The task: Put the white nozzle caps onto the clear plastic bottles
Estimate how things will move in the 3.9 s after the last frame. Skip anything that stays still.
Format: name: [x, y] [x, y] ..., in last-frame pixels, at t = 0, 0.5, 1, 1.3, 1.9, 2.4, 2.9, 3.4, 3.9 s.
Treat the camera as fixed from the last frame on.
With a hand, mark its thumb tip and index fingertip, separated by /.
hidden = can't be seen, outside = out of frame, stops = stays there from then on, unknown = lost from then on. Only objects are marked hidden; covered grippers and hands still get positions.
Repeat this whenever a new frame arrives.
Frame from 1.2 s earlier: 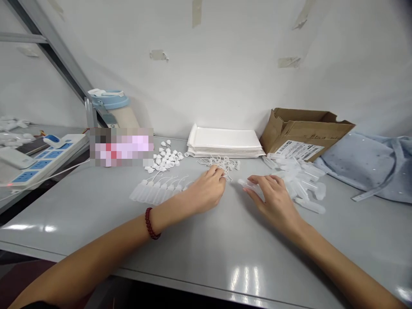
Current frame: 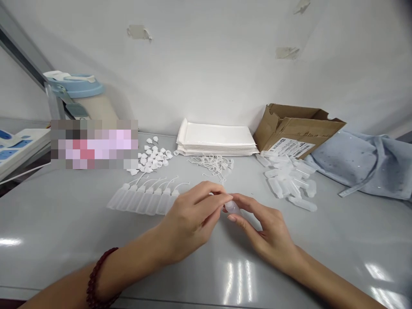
clear plastic bottle: [232, 208] [234, 205] [236, 209] [235, 212] [216, 210] [183, 207] [181, 210] hidden hidden
white nozzle cap: [225, 194] [229, 192] [234, 191] [232, 193] [216, 190] [186, 186] [187, 186] hidden hidden
white nozzle cap: hidden hidden hidden hidden hidden hidden hidden [217, 174] [219, 191]
left hand: [218, 202]/[239, 201] [225, 210]/[244, 207] [223, 207]/[239, 202] [225, 205]/[234, 197] [216, 215]/[223, 202] [181, 218]/[186, 204] [182, 223]/[187, 206] [204, 215]/[200, 193] [206, 196]/[214, 192]
right hand: [233, 215]/[227, 198] [235, 213]/[227, 192] [235, 209]/[232, 197] [236, 206]/[228, 201] [229, 212]/[224, 199] [233, 203]/[232, 192] [235, 197]/[233, 188] [218, 191]/[214, 175] [246, 187]/[218, 187]

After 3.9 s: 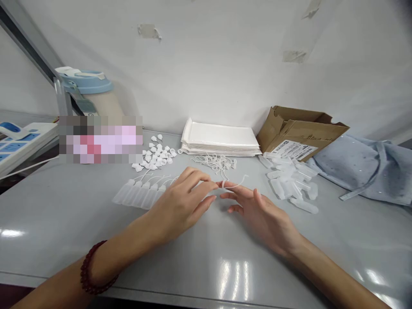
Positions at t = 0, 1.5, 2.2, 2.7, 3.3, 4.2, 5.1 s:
clear plastic bottle: hidden [285, 175] [231, 213] [232, 218] [234, 217] [206, 200] [195, 207]
white nozzle cap: [224, 190] [212, 188] [225, 199] [227, 202] [231, 199] [207, 183] [199, 189]
left hand: [211, 195]/[219, 191] [210, 196]/[213, 204] [221, 207]/[227, 207] [219, 205]/[228, 210] [224, 215]/[233, 210] [207, 211]/[212, 190] [188, 215]/[199, 204]
right hand: [251, 187]/[223, 186] [281, 173]/[276, 169] [229, 219]/[223, 206] [231, 220]/[223, 199] [231, 216]/[227, 204] [240, 199]/[231, 188] [247, 192]/[242, 189]

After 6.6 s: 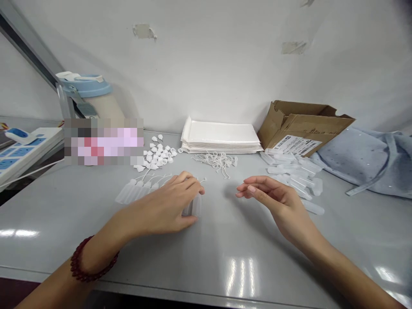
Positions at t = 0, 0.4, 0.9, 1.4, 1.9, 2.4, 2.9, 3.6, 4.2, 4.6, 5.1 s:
white nozzle cap: hidden hidden hidden hidden hidden [225, 173] [221, 183] [203, 191] [214, 212] [220, 214] [224, 212]
white nozzle cap: hidden hidden hidden hidden hidden [228, 175] [233, 184] [246, 179] [238, 181] stops
left hand: [194, 216]/[201, 201] [188, 214]/[200, 207] [190, 216]/[202, 209] [185, 213]/[202, 208] [199, 216]/[209, 198] [209, 196]/[214, 187] [211, 196]/[218, 188] [209, 187]/[210, 200] [225, 208]/[222, 218] [231, 213]/[230, 214] [226, 207]/[224, 207]
right hand: [248, 187]/[245, 185] [248, 185]/[245, 185] [248, 186]/[244, 184] [249, 185]/[245, 185] [245, 187]/[240, 181] [236, 189]/[225, 186] [242, 191]/[245, 193] [260, 193]/[263, 194] [235, 219]/[225, 216] [243, 201]/[236, 204] [272, 183]/[274, 178]

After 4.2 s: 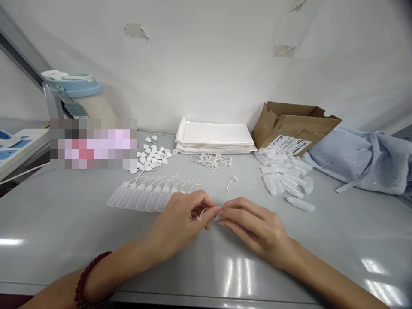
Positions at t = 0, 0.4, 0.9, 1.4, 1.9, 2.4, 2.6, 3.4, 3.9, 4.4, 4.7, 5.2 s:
clear plastic bottle: hidden hidden [267, 180] [237, 202] [230, 208] [226, 217] [229, 220] [220, 211] [200, 208] [198, 210] stops
white nozzle cap: [209, 213] [215, 214] [218, 212] [212, 199] [216, 200] [220, 205] [224, 202] [219, 190] [203, 187] stops
left hand: [219, 209]/[216, 218] [225, 214]/[224, 215] [220, 208]/[218, 208] [218, 199]/[214, 203] [220, 203]/[222, 205] [225, 214]/[221, 220] [227, 216]/[217, 214] [220, 219]/[225, 199] [198, 218]/[202, 204] [197, 219]/[205, 204] [199, 220]/[208, 201] [209, 203]/[213, 187]
right hand: [229, 220]/[219, 217] [237, 202]/[231, 204] [266, 183]/[268, 178] [236, 206]/[241, 200] [230, 209]/[240, 212] [227, 218]/[223, 209] [230, 212]/[222, 211] [225, 208]/[213, 199] [245, 179]/[244, 176] [242, 181]/[237, 178] [240, 183]/[231, 178] [243, 184]/[237, 187]

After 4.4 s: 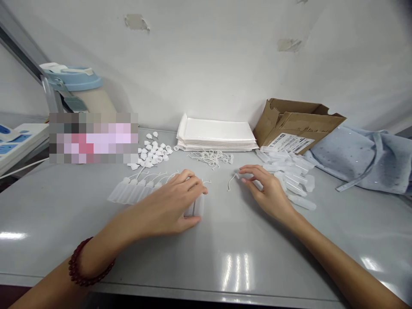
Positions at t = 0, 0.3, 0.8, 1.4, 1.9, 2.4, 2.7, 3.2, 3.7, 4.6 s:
white nozzle cap: [234, 179] [233, 178] [239, 184] [232, 213] [229, 208] [224, 192] [228, 202] [230, 205] [225, 201] [229, 209]
clear plastic bottle: hidden hidden hidden hidden [280, 177] [261, 184] [230, 206] [232, 208] [229, 208] hidden
left hand: [198, 216]/[206, 201] [200, 217]/[210, 198] [210, 199]/[214, 184] [226, 220]/[232, 218] [220, 210]/[226, 206] [217, 196]/[221, 190] [225, 206]/[230, 196] [225, 209]/[230, 201] [224, 209]/[229, 202] [227, 213]/[235, 210]
right hand: [244, 178]/[238, 175] [241, 180]/[232, 175] [244, 181]/[238, 184] [226, 213]/[231, 212] [276, 177]/[282, 177] [250, 183]/[251, 176] [228, 213]/[221, 202] [229, 212]/[229, 192] [229, 213]/[225, 198] [232, 219]/[222, 205]

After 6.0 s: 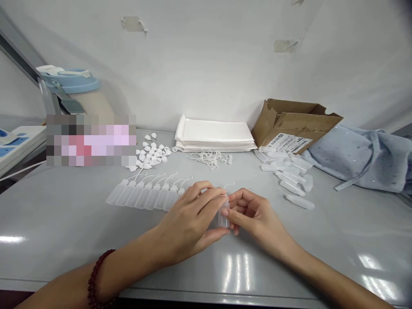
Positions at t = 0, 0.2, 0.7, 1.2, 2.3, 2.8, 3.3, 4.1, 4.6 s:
white nozzle cap: [225, 193] [221, 189] [212, 187] [210, 186] stops
clear plastic bottle: [223, 215] [221, 211] [213, 208] [208, 208] hidden hidden hidden [209, 209] [209, 209]
clear plastic bottle: [300, 202] [300, 202] [300, 202] [300, 202] [300, 202] hidden hidden [228, 195] [246, 212]
left hand: [228, 225]/[230, 201] [224, 221]/[226, 201] [214, 219]/[215, 201] [209, 216]/[210, 205] [216, 223]/[216, 207] [212, 221]/[207, 212] [215, 221]/[210, 210] [215, 200]/[213, 186] [207, 161]/[208, 160]
right hand: [220, 213]/[227, 205] [221, 209]/[221, 202] [221, 209]/[216, 202] [221, 213]/[211, 206] [293, 194]/[300, 190] unknown

